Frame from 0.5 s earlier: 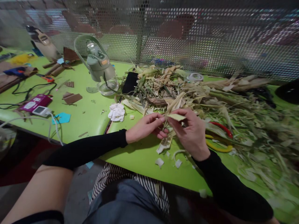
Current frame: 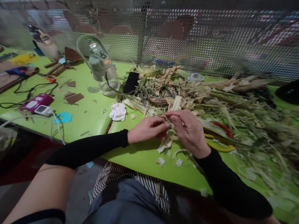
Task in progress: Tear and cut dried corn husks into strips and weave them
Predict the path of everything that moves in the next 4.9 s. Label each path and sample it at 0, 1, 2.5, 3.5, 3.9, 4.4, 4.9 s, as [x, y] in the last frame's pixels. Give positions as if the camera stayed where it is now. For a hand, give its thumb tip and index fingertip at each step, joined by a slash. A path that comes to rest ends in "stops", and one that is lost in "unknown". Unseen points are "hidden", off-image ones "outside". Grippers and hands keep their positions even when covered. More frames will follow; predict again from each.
pale corn husk strips: [171, 117] [166, 113] [168, 115] [170, 122] [167, 115] [161, 111] [163, 111]
left hand: [174, 125]/[167, 131] [165, 118]/[162, 116] [163, 115]/[165, 115] [167, 126]/[169, 125] [165, 117]/[162, 117] [160, 111]/[160, 110] [161, 111]/[161, 110]

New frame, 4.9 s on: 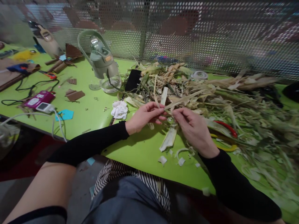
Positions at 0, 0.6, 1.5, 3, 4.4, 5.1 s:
pale corn husk strips: [166, 109] [170, 117] [170, 116] [166, 112] [167, 115] [167, 115]
left hand: [164, 110]/[163, 108] [170, 124]/[168, 124] [168, 113]/[167, 115] [166, 115]/[166, 113] [171, 122]/[167, 119] [167, 116]/[166, 119]
right hand: [170, 111]/[170, 116] [166, 116]/[167, 113] [170, 114]/[167, 121] [168, 116]/[167, 120] [168, 114]/[169, 117] [170, 120]/[170, 113]

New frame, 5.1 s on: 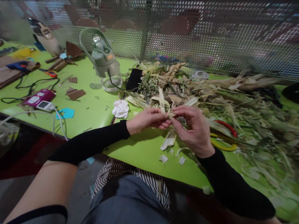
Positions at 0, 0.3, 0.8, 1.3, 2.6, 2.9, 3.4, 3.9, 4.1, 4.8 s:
pale corn husk strips: [169, 114] [163, 115] [168, 114] [168, 117] [172, 131] [172, 131] [172, 132] [172, 124] stops
left hand: [168, 115]/[168, 119] [171, 127]/[170, 128] [172, 123]/[168, 123] [172, 127]/[173, 129] [172, 134]/[173, 139] [173, 134]/[174, 139] [173, 134]/[174, 139] [170, 126]/[173, 130] [168, 124]/[172, 128] [169, 128]/[170, 125]
right hand: [171, 119]/[172, 113] [167, 120]/[166, 114] [166, 115]/[169, 112] [169, 116]/[169, 116] [175, 113]/[182, 113] [177, 110]/[179, 110] [178, 107]/[173, 109] [178, 119]/[177, 123] [173, 123]/[172, 125] [175, 125]/[176, 129]

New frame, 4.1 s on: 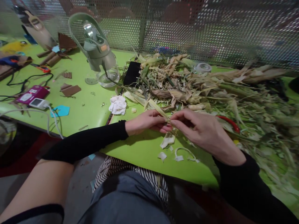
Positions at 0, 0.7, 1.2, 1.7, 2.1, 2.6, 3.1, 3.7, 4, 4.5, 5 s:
pale corn husk strips: [169, 121] [171, 122] [173, 126] [171, 114] [172, 118] [172, 114] [169, 104] [169, 102] [171, 99] [169, 106] [172, 111]
left hand: [168, 120]/[172, 124] [169, 124]/[170, 121] [171, 127]/[173, 126] [171, 127]/[170, 123] [172, 122]/[171, 120] [170, 116]/[170, 115] [168, 110]/[166, 104] [168, 107]/[167, 101] [167, 108]/[168, 101] [167, 106]/[169, 102] [171, 109]/[173, 107]
right hand: [172, 119]/[171, 122] [175, 121]/[176, 126] [173, 125]/[176, 130] [173, 122]/[169, 125] [177, 116]/[174, 116] [173, 115]/[174, 116] [162, 114]/[165, 121] [160, 114]/[164, 124] [163, 110]/[164, 119] [155, 131]/[162, 138] [179, 103]/[175, 115]

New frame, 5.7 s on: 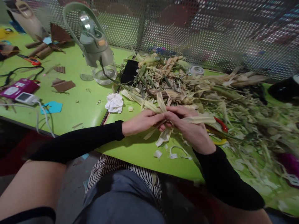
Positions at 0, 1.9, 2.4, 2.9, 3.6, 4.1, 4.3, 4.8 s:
pale corn husk strips: [166, 116] [167, 114] [167, 116] [175, 117] [168, 109] [171, 110] stops
left hand: [172, 114]/[171, 123] [167, 116]/[168, 115] [166, 122]/[167, 124] [176, 128]/[161, 129] [167, 110]/[164, 111] [168, 112]/[162, 117] [169, 112]/[161, 117] [169, 116]/[163, 118]

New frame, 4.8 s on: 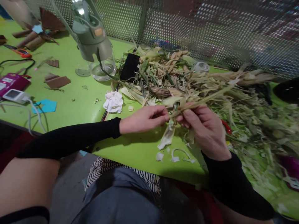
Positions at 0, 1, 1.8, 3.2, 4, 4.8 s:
pale corn husk strips: [176, 112] [168, 115] [168, 114] [167, 114] [166, 114] [161, 108]
left hand: [173, 118]/[166, 119] [165, 115]/[162, 121] [170, 119]/[170, 122] [176, 115]/[169, 116] [174, 113]/[161, 116] [175, 110]/[166, 118]
right hand: [179, 109]/[177, 111] [166, 115]/[166, 109] [169, 111]/[170, 113] [167, 111]/[177, 110] [169, 116]/[170, 114] [167, 115]/[165, 118]

